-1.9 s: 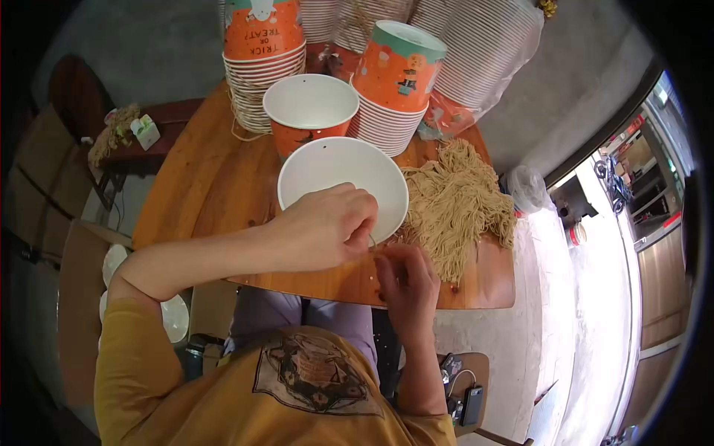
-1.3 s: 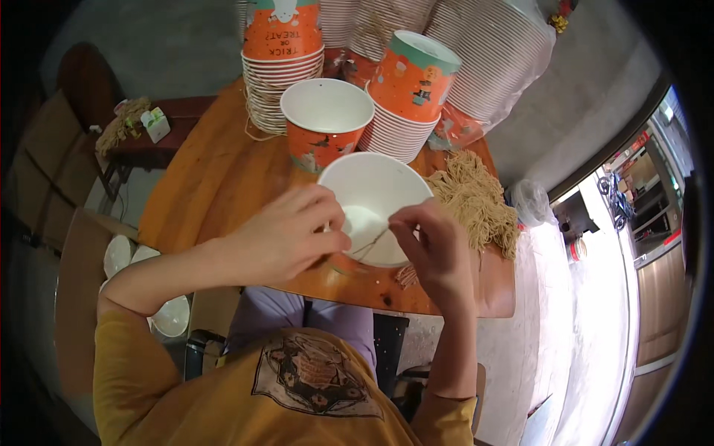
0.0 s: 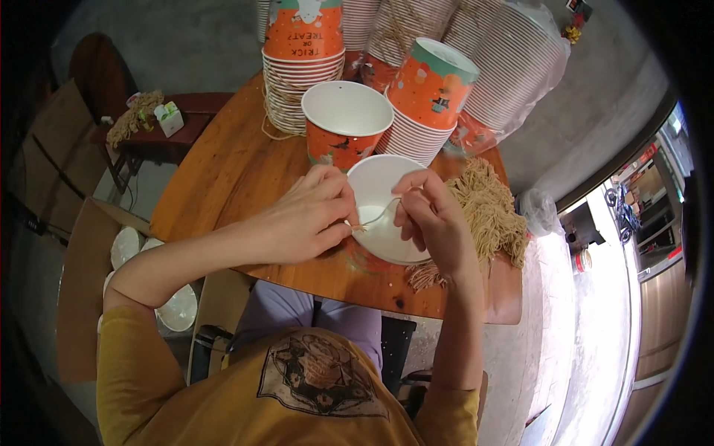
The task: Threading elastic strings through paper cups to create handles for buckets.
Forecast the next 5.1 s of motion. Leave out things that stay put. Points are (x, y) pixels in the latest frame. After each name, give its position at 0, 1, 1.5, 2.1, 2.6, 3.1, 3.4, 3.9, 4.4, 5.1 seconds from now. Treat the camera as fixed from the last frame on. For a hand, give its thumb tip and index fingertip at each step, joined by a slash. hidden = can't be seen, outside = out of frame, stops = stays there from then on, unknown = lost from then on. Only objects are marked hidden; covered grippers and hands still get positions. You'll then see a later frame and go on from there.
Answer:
orange Halloween paper bucket: (388, 214) (397, 208) (396, 210) (398, 210) (396, 212) (387, 217) (360, 218) (349, 200) stops
tan elastic string: (377, 217) (367, 214) (365, 220) (371, 215) (377, 209) (368, 206) (378, 190) (398, 191) (391, 201) (404, 212)
left hand: (342, 233)/(346, 223) (348, 233)/(347, 229) (353, 232)/(349, 232) (351, 225)/(352, 217) (357, 222)/(344, 215) (345, 200)/(337, 193) (330, 176)/(330, 172) (340, 151)/(358, 146) (379, 322)/(390, 291) (351, 293)/(345, 281)
right hand: (406, 200)/(397, 200) (373, 226)/(379, 225) (372, 225)/(377, 221) (386, 207)/(390, 213) (394, 203)/(399, 217) (388, 217)/(391, 223) (417, 196)/(403, 207) (484, 220)/(467, 232) (468, 251)/(444, 264) (361, 300)/(367, 278)

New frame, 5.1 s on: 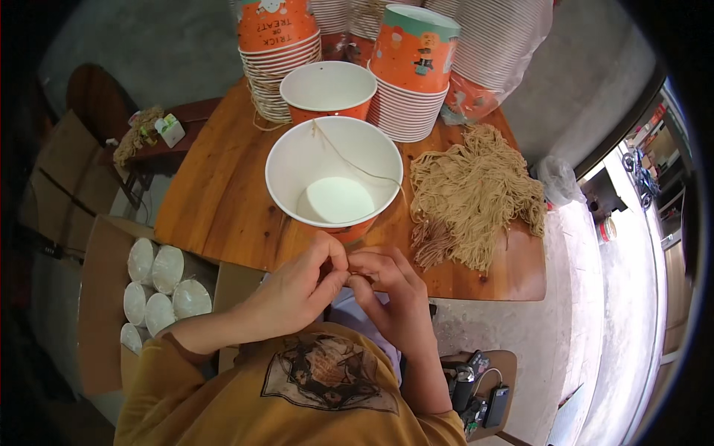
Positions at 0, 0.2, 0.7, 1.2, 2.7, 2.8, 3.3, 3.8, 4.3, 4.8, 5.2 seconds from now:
tan elastic string: (390, 181) (390, 181) (392, 178) (392, 177) (327, 161) (329, 158) (357, 170) (353, 170) (339, 162) (327, 164) (334, 163)
left hand: (342, 275)/(335, 263) (341, 269)/(334, 256) (329, 234)/(335, 217) (333, 234)/(337, 220) (372, 208)/(380, 205) (374, 210)/(383, 207) (381, 215)/(384, 221) (382, 213)/(388, 218) (375, 208)/(389, 207) (378, 216)/(386, 205) (376, 217)/(388, 201)
right hand: (354, 283)/(355, 257) (362, 275)/(366, 270) (369, 247)/(378, 248) (367, 240)/(374, 244) (392, 207)/(392, 196) (387, 200)/(385, 186) (398, 189)/(397, 179) (390, 227)/(396, 215) (384, 230)/(383, 216) (396, 222)/(397, 214) (389, 221)/(396, 216)

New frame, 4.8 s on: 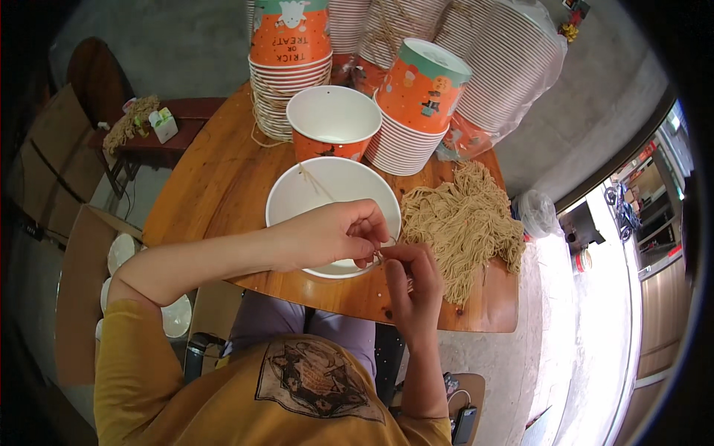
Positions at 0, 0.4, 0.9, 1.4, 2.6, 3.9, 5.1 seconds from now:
tan elastic string: (331, 198) (337, 198) (339, 198) (383, 241) (347, 209) (342, 200) (348, 208)
left hand: (374, 254)/(383, 245) (372, 255)/(384, 241) (366, 258)/(368, 250) (369, 247)/(381, 236) (381, 261)/(387, 245) (382, 257)/(396, 229) (382, 263)/(399, 235)

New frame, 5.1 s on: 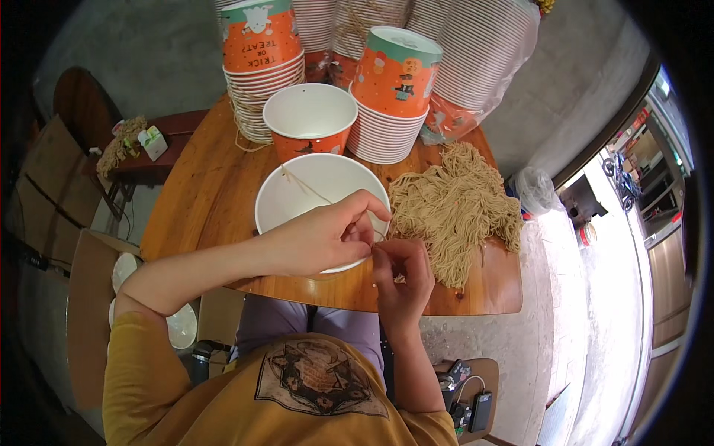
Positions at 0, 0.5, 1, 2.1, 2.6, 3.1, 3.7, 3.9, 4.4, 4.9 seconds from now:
orange Halloween paper bucket: (322, 211) (322, 211) (322, 211) (331, 209) (341, 199) (342, 197) (230, 205) (187, 128) outside (259, 31)
tan elastic string: (328, 201) (325, 198) (326, 199) (347, 211) (344, 182) (359, 171) (269, 185) hidden hidden hidden
left hand: (367, 252)/(383, 221) (357, 245)/(363, 238) (360, 246)/(360, 237) (299, 264)/(311, 257) (327, 230)/(309, 233) (321, 257)/(314, 243) (209, 181)/(211, 169) (91, 128)/(96, 103) (140, 165)/(146, 151) (262, 150)/(266, 131)
right hand: (374, 252)/(383, 246) (377, 257)/(385, 253) (371, 260)/(381, 247) (374, 237)/(374, 223) (333, 216)/(338, 216) (342, 208)/(349, 210) (283, 229)/(287, 214) (239, 112)/(250, 117) (306, 18)/(302, 28) (339, 67)/(335, 74)

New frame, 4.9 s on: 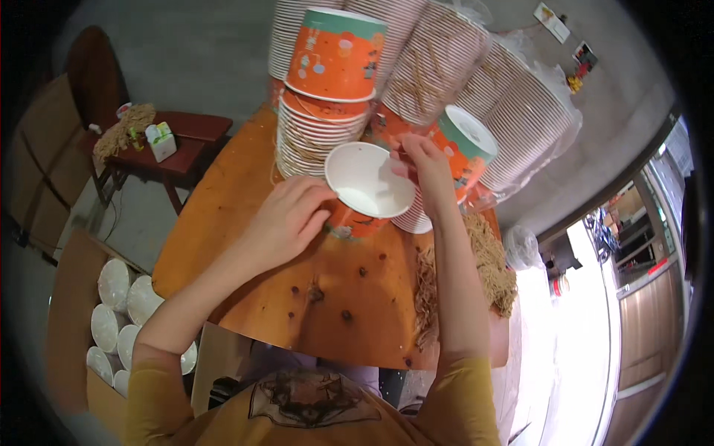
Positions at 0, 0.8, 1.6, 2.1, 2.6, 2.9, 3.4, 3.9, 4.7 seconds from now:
orange Halloween paper bucket: (366, 192) (364, 234) (370, 238) stops
tan elastic string: hidden hidden hidden (433, 308) (418, 306) (421, 305) (415, 303) (410, 304) (374, 308)
left hand: (324, 216)/(332, 197) (367, 278)/(369, 271) (392, 320)/(406, 311) (419, 311)/(423, 298) (408, 311)/(408, 300) (421, 309)/(420, 300) (397, 311)/(398, 309) (411, 317)/(403, 308) (365, 313)/(368, 304)
right hand: (407, 139)/(398, 142) (460, 283)/(462, 276) (456, 282)/(458, 279) (443, 310)/(448, 304) (425, 308)/(429, 301) (429, 300)/(433, 291) (439, 294)/(439, 289) (415, 305)/(414, 306) (377, 309)/(379, 298)

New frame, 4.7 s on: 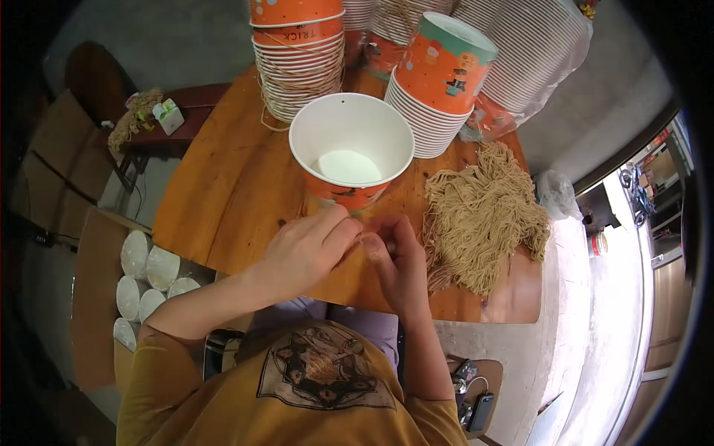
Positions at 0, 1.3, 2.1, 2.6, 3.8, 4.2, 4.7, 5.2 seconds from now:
orange Halloween paper bucket: (350, 151) (352, 153) (350, 158) (351, 155) (349, 159) (346, 160) (338, 176) (348, 178)
tan elastic string: (361, 236) (377, 203) (382, 209) (380, 242) (382, 204) (378, 193) (364, 183) (390, 207)
left hand: (350, 243)/(351, 230) (352, 202)/(358, 189) (370, 189)/(379, 185) (360, 246)/(368, 233) (355, 208)/(366, 188) (369, 189)/(373, 186) (369, 190)/(361, 195) (387, 206)/(390, 194)
right hand: (364, 237)/(370, 226) (372, 211)/(385, 214) (381, 217)/(392, 221) (382, 244)/(384, 246) (377, 212)/(384, 214) (380, 208)/(385, 208) (391, 220)/(401, 205) (391, 216)/(391, 215)

